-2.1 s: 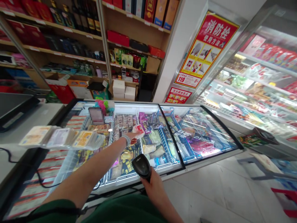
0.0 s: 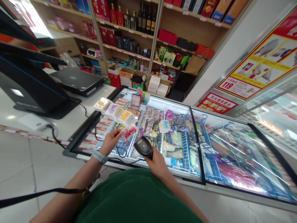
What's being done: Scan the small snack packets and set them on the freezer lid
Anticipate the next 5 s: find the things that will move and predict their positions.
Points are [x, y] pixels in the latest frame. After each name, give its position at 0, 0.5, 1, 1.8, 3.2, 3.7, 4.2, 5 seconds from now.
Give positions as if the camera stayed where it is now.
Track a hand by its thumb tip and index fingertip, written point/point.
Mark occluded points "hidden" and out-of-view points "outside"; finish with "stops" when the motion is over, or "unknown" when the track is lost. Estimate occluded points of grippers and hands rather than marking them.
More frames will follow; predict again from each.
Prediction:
black barcode scanner: [144, 147] [144, 147] [143, 147] [144, 147] [165, 156] [165, 155] [151, 152] [142, 147]
red snack packet: [130, 132] [130, 132] [130, 132] [123, 117] stops
blue snack packet: [165, 125] [165, 125] [165, 125] [165, 125] [165, 125] [164, 126] [146, 130] [130, 133]
left hand: [125, 132]/[125, 133] [125, 132]/[125, 133] [125, 133]/[125, 133] [119, 121]/[117, 123] [168, 128]/[162, 130] [163, 127]/[161, 129] [142, 132]/[139, 132] [124, 135]/[121, 135]
right hand: [146, 156]/[147, 150] [146, 157]/[147, 151] [146, 157]/[146, 152] [146, 157]/[147, 151] [165, 167]/[166, 162] [164, 166]/[165, 162] [152, 162]/[153, 156] [144, 157]/[145, 151]

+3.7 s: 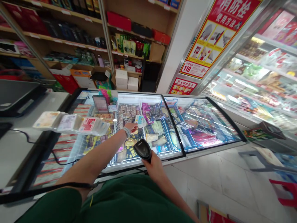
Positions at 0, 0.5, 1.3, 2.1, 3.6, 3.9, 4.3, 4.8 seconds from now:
black barcode scanner: [143, 149] [129, 152] [117, 152] [118, 150] [144, 148] [149, 151] [150, 151] [141, 149]
blue snack packet: [139, 121] [119, 132] [99, 143] [91, 132] [86, 124] stops
blue snack packet: hidden [140, 120] [140, 120] [140, 120] [140, 120] [140, 121] [139, 122] [134, 129]
left hand: [138, 123]/[136, 125] [114, 136]/[112, 137] [90, 149]/[88, 148] [82, 141]/[83, 142] [140, 124]/[136, 128] unknown
right hand: [144, 160]/[145, 155] [132, 162]/[132, 155] [121, 161]/[121, 155] [122, 159]/[122, 153] [145, 157]/[145, 153] [149, 161]/[150, 156] [150, 161]/[151, 156] [142, 159]/[143, 154]

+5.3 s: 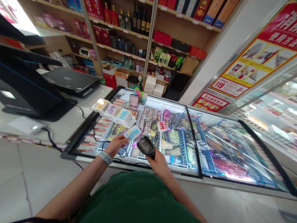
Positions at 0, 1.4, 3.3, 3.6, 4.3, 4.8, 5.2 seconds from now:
black barcode scanner: [147, 147] [141, 145] [160, 148] [168, 155] [166, 152] [152, 145] [141, 146]
blue snack packet: [133, 133] [128, 133] [110, 108] stops
red snack packet: [162, 126] [162, 126] [162, 126] [160, 127] [156, 130] [139, 136] [125, 134]
left hand: [130, 138]/[126, 140] [125, 138]/[121, 140] [150, 130]/[146, 132] unknown
right hand: [148, 156]/[148, 150] [144, 154]/[144, 149] [160, 157]/[161, 153] [167, 165]/[168, 161] [165, 161]/[166, 158] [153, 154]/[153, 148] [143, 156]/[143, 149]

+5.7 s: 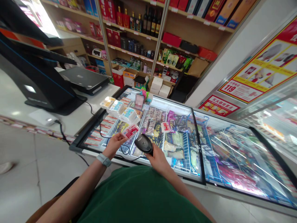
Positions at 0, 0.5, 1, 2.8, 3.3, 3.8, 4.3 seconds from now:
black barcode scanner: [144, 144] [144, 145] [144, 145] [168, 155] [170, 158] [170, 157] [159, 148]
red snack packet: [131, 131] [131, 132] [128, 129] [127, 111] stops
red snack packet: [166, 127] [166, 127] [166, 127] [166, 127] [166, 127] [164, 128] [150, 137]
left hand: [130, 138]/[126, 137] [130, 139]/[127, 137] [127, 136]/[123, 137] [163, 126]/[160, 123] [162, 126]/[168, 123] [161, 130]/[163, 124] [146, 140]/[148, 132]
right hand: [146, 153]/[146, 145] [146, 154]/[146, 147] [146, 155]/[146, 149] [167, 164]/[169, 160] [169, 168]/[171, 164] [169, 166]/[170, 161] [159, 157]/[161, 154]

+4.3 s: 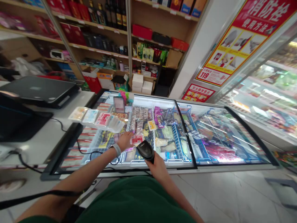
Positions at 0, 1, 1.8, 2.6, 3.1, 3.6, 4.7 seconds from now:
black barcode scanner: [146, 151] [129, 149] [129, 151] [133, 149] [153, 151] [161, 157] [141, 139]
red snack packet: [137, 140] [113, 138] [97, 124] [97, 116] [95, 115] stops
yellow snack packet: [152, 125] [152, 125] [152, 125] [152, 125] [152, 125] [153, 125] [117, 138]
left hand: [133, 144]/[134, 136] [110, 146]/[103, 138] [99, 131]/[86, 127] [104, 119]/[96, 113] [143, 130]/[146, 123] [152, 126]/[156, 123] [117, 144]/[112, 136]
right hand: [147, 160]/[148, 156] [132, 159]/[131, 151] [132, 161]/[132, 152] [136, 159]/[136, 152] [153, 160]/[155, 156] [161, 166]/[162, 162] [143, 149]/[143, 143]

